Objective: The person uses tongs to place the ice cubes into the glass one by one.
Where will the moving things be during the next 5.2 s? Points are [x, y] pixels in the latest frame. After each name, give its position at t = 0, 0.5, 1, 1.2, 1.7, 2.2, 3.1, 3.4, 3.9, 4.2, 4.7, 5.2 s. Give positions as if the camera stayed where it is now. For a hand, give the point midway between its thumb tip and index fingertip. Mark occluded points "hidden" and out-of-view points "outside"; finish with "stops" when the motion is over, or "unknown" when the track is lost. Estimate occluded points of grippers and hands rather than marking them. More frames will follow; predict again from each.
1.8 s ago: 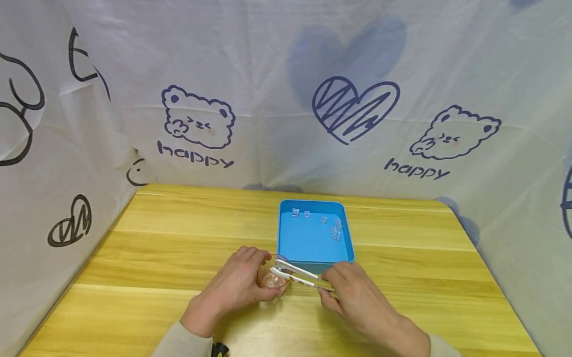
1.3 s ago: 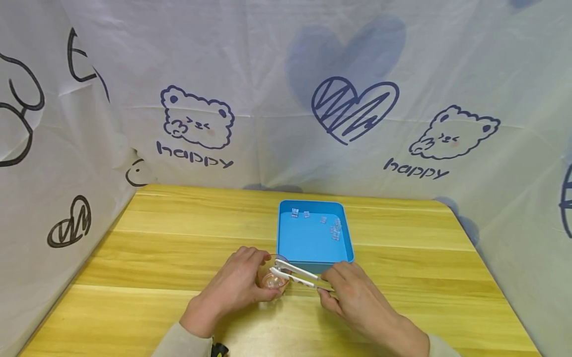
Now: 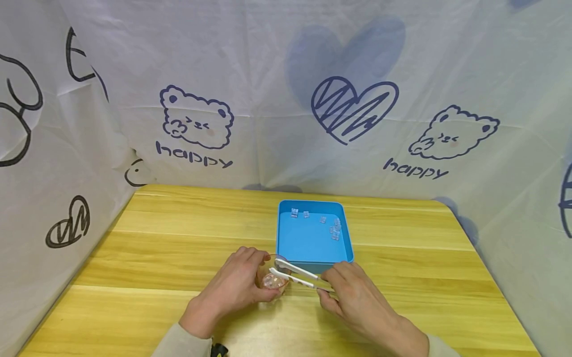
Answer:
white-tipped tongs: [305, 278] [305, 278] [315, 264] [324, 254] [338, 241] [345, 241] [342, 237] [341, 235] [337, 238] [336, 241] [334, 241] [331, 242]
clear ice cube: [335, 229] [335, 229] [335, 229] [335, 229] [335, 229] [335, 229] [335, 229] [331, 228] [326, 229] [323, 231] [321, 231] [313, 231]
right hand: [318, 281] [318, 282] [327, 269] [333, 260] [346, 249] [355, 251] [351, 248] [349, 245] [345, 245] [344, 248] [342, 249] [339, 251]

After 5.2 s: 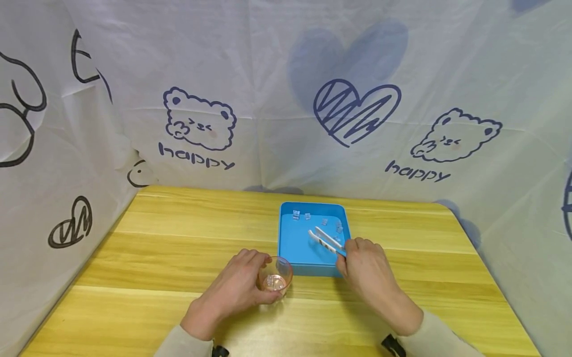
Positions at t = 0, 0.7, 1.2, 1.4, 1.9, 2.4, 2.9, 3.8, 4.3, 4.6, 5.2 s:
white-tipped tongs: [333, 244] [312, 266] [304, 276] [305, 277] [306, 276] [306, 277] [306, 277] [339, 255] [349, 253] [350, 250] [344, 251]
clear ice cube: [315, 233] [283, 252] [278, 265] [277, 280] [277, 280] hidden hidden hidden hidden hidden hidden
right hand: [341, 254] [322, 271] [318, 281] [318, 281] [319, 281] [318, 282] [318, 281] [346, 264] [359, 263] [360, 260] [355, 259]

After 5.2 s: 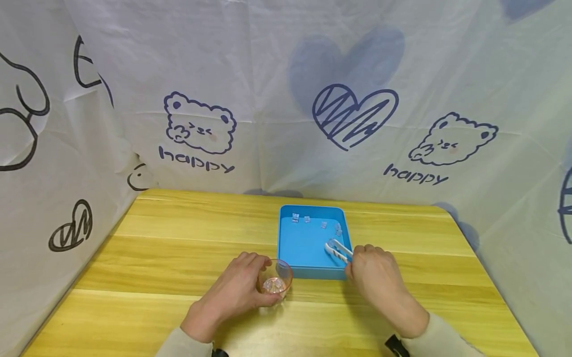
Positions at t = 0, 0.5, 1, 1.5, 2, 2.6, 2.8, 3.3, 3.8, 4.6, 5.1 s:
white-tipped tongs: [343, 254] [342, 248] [340, 248] [338, 249] [338, 251] [337, 245] [336, 242] [333, 243] [334, 248] [309, 282] [307, 282]
clear ice cube: [332, 244] [331, 238] [327, 239] [324, 238] [321, 235] [322, 234] [322, 233] [318, 233] [315, 235] [281, 267] [280, 269]
right hand: [354, 261] [351, 256] [347, 254] [347, 256] [348, 258] [345, 253] [344, 250] [343, 251] [344, 257] [323, 288] [320, 290]

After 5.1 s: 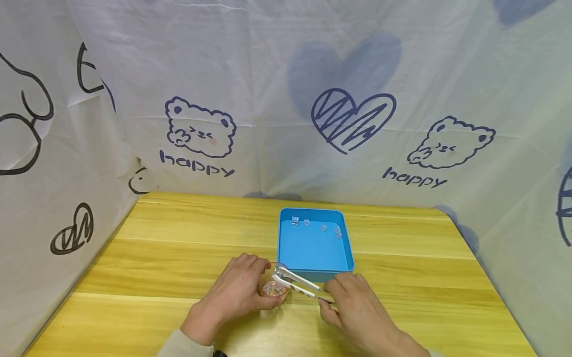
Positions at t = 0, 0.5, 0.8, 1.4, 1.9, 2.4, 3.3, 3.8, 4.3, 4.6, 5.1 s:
white-tipped tongs: [307, 285] [306, 284] [306, 285] [320, 261] [343, 250] [343, 248] [336, 239] [332, 237] [334, 247] [333, 251] [331, 253]
clear ice cube: [280, 272] [279, 272] [277, 287] hidden hidden hidden hidden hidden hidden hidden hidden
clear ice cube: [323, 228] [323, 228] [323, 228] [323, 228] [323, 228] [323, 228] [323, 228] [321, 227] [321, 236] [318, 238] [313, 240]
right hand: [320, 292] [320, 292] [319, 291] [333, 271] [352, 263] [352, 259] [344, 247] [338, 244] [342, 255] [343, 259] [343, 264]

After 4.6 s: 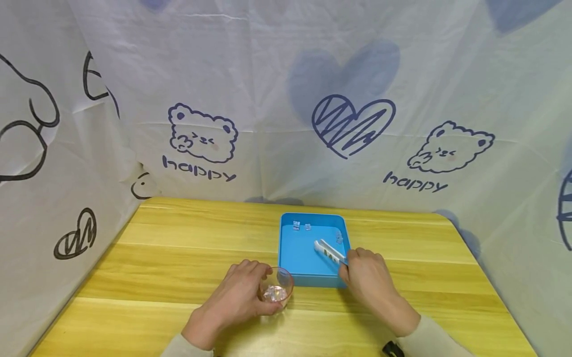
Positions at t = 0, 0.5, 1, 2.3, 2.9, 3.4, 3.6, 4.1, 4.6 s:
white-tipped tongs: [334, 255] [332, 257] [321, 265] [306, 288] [307, 289] [307, 286] [315, 276] [338, 257] [343, 262]
clear ice cube: [319, 242] [314, 244] [299, 249] [280, 276] [278, 291] hidden hidden hidden hidden
right hand: [344, 263] [344, 268] [336, 278] [321, 296] [320, 296] [320, 293] [326, 283] [348, 269] [352, 272]

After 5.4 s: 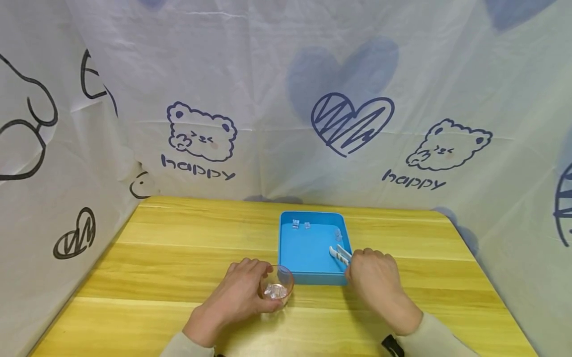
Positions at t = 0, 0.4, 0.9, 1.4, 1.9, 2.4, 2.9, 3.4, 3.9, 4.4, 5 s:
white-tipped tongs: [345, 258] [346, 246] [343, 237] [340, 234] [338, 237] [337, 248] [338, 248] [338, 250] [326, 260] [311, 280] [311, 283]
clear ice cube: [339, 239] [339, 239] [336, 231] [334, 229] [329, 229] [325, 239] [326, 239] [325, 239] [305, 245] [284, 265] [284, 270]
clear ice cube: [338, 234] [338, 234] [336, 225] [332, 224] [328, 224] stops
right hand: [354, 266] [350, 255] [347, 247] [342, 242] [343, 245] [345, 256] [345, 256] [346, 258] [339, 271] [324, 288] [323, 291]

